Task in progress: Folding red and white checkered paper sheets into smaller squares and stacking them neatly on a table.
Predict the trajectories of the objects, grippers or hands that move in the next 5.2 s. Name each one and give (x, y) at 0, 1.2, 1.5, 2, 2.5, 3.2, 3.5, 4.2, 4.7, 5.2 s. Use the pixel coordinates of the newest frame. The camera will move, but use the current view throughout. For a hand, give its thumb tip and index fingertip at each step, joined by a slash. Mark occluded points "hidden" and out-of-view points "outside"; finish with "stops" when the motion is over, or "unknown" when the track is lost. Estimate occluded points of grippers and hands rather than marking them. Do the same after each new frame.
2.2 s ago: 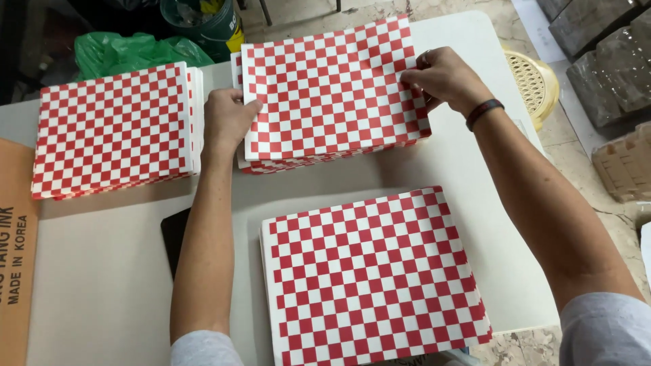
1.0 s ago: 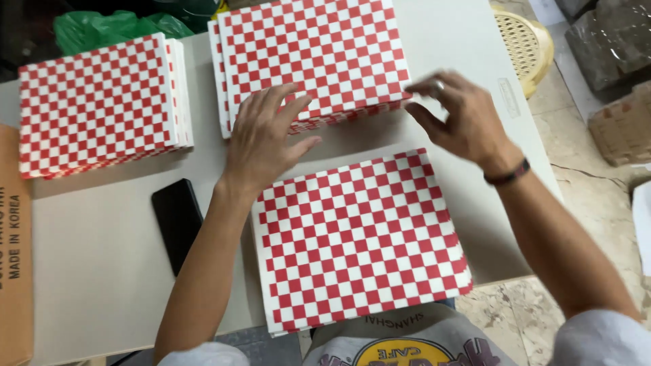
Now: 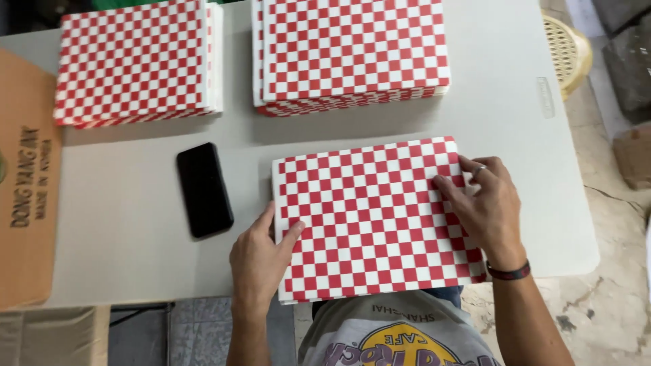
bundle of red checkered paper sheets: (376, 219) (380, 214) (372, 223) (385, 235) (381, 233) (380, 235) (388, 233) (353, 223) (396, 229) (388, 206)
left hand: (301, 227)/(276, 207) (291, 192)/(294, 181) (303, 192)/(302, 186) (314, 233)/(325, 221) (310, 237)/(316, 239) (316, 228)/(312, 225) (306, 250)/(326, 227) (303, 244)/(287, 216) unknown
right hand: (439, 182)/(462, 159) (448, 184)/(447, 184) (403, 279)/(392, 281) (444, 205)/(439, 194) (454, 201)/(441, 191) (431, 201)/(430, 177) (452, 208)/(438, 183) (428, 207)/(426, 202) (469, 219)/(463, 219) (502, 207)/(483, 193)

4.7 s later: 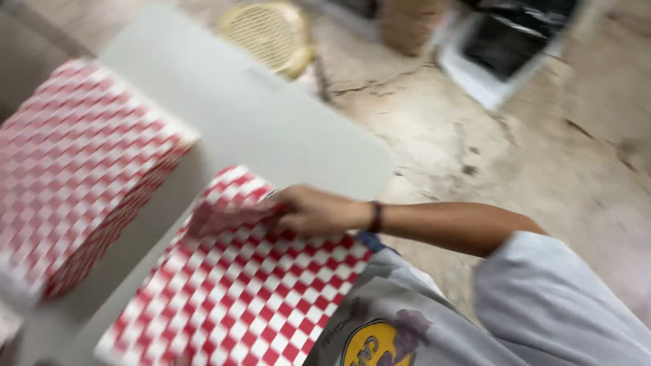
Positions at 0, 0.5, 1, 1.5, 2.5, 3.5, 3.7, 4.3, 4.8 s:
bundle of red checkered paper sheets: (236, 285) (193, 290) (175, 274) (204, 280) (205, 320) (233, 287) (220, 311) (227, 303) (222, 304)
right hand: (276, 222)/(276, 225) (261, 210)/(250, 207) (247, 209)/(236, 205) (269, 228)/(250, 212) (257, 301)/(238, 314) (252, 229)/(268, 230) (271, 249)/(229, 256) (259, 229)/(259, 229) (264, 229)/(260, 225)

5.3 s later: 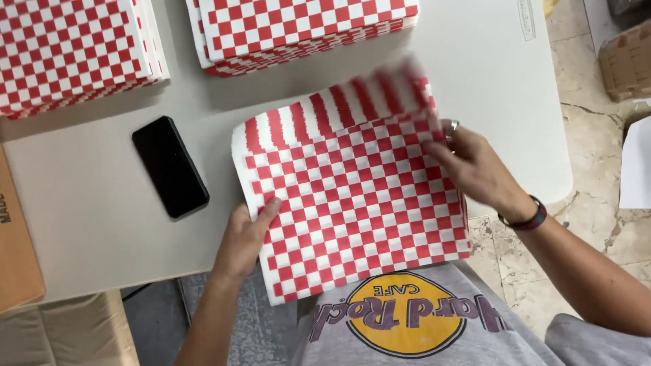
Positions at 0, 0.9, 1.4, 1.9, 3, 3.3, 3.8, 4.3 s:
bundle of red checkered paper sheets: (351, 190) (344, 203) (344, 190) (352, 188) (360, 204) (359, 129) (358, 165) (352, 164)
left hand: (281, 198)/(279, 214) (272, 178)/(275, 190) (273, 159)/(273, 176) (265, 164)/(273, 165) (293, 201)/(286, 193) (236, 193)/(220, 159) (270, 200)/(256, 176) (272, 184)/(268, 172)
right hand: (422, 144)/(415, 138) (412, 131)/(397, 123) (409, 111)/(426, 129) (416, 103)/(428, 122) (419, 182)/(418, 146) (485, 135)/(490, 115) (446, 159)/(453, 144) (425, 141)/(431, 141)

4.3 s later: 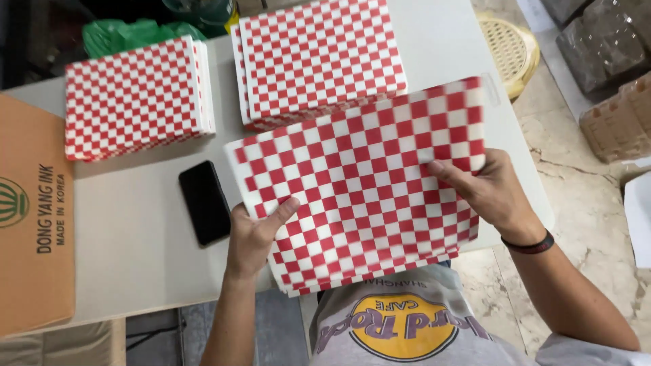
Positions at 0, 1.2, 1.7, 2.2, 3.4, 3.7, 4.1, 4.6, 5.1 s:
black smartphone: (206, 202) (206, 202) (208, 146) (299, 21) (299, 44) (290, 60) stops
bundle of red checkered paper sheets: (361, 188) (364, 212) (364, 212) (364, 212) (364, 212) (364, 212) (358, 210) stops
left hand: (298, 202)/(295, 194) (242, 201)/(203, 189) (232, 164)/(192, 141) (312, 49)/(288, 19) (313, 63)/(282, 25) (322, 98)/(297, 62) (268, 240)/(254, 210) (286, 241)/(258, 205) (301, 176)/(295, 166)
right hand: (417, 171)/(422, 172) (450, 147)/(451, 150) (461, 126)/(459, 117) (470, 120)/(467, 113) (470, 120)/(466, 116) (469, 122)/(464, 119) (442, 207)/(446, 159) (436, 219)/(437, 165) (424, 274)/(408, 216)

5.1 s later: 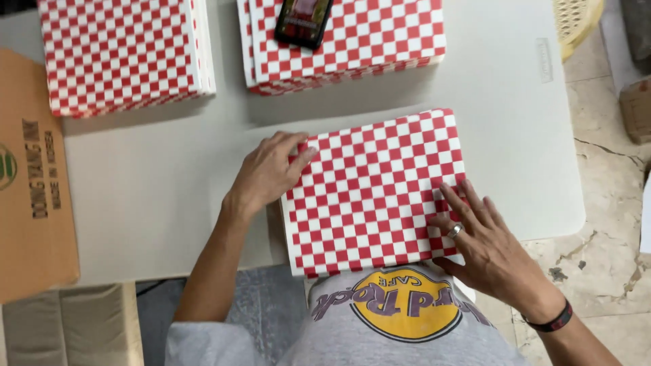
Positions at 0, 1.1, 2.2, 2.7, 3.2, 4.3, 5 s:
left hand: (312, 152)/(305, 136) (395, 136)/(382, 109) (397, 119)/(390, 151) (398, 122)/(393, 106) (407, 126)/(400, 127) (408, 125)/(392, 145) (409, 125)/(394, 145)
right hand: (436, 266)/(430, 210) (459, 261)/(462, 221) (460, 155)/(453, 107) (473, 154)/(457, 106) (482, 155)/(462, 105) (463, 160)/(439, 116) (463, 160)/(440, 116)

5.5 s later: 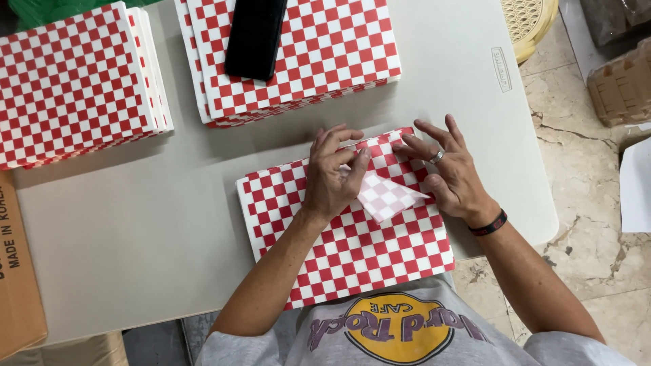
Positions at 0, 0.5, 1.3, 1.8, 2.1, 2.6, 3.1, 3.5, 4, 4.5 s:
left hand: (368, 151)/(358, 174) (355, 148)/(357, 176) (369, 151)/(360, 171) (368, 152)/(360, 178) (374, 154)/(364, 171) (371, 153)/(360, 166) (371, 153)/(364, 170) (367, 149)/(359, 171) (368, 151)/(359, 153) (366, 151)/(361, 156)
right hand: (428, 179)/(402, 135) (444, 172)/(417, 126) (431, 173)/(406, 134) (434, 145)/(420, 121) (421, 153)/(403, 130) (452, 165)/(419, 125) (422, 174)/(394, 141) (440, 160)/(414, 123) (445, 165)/(417, 123) (442, 169)/(414, 126)

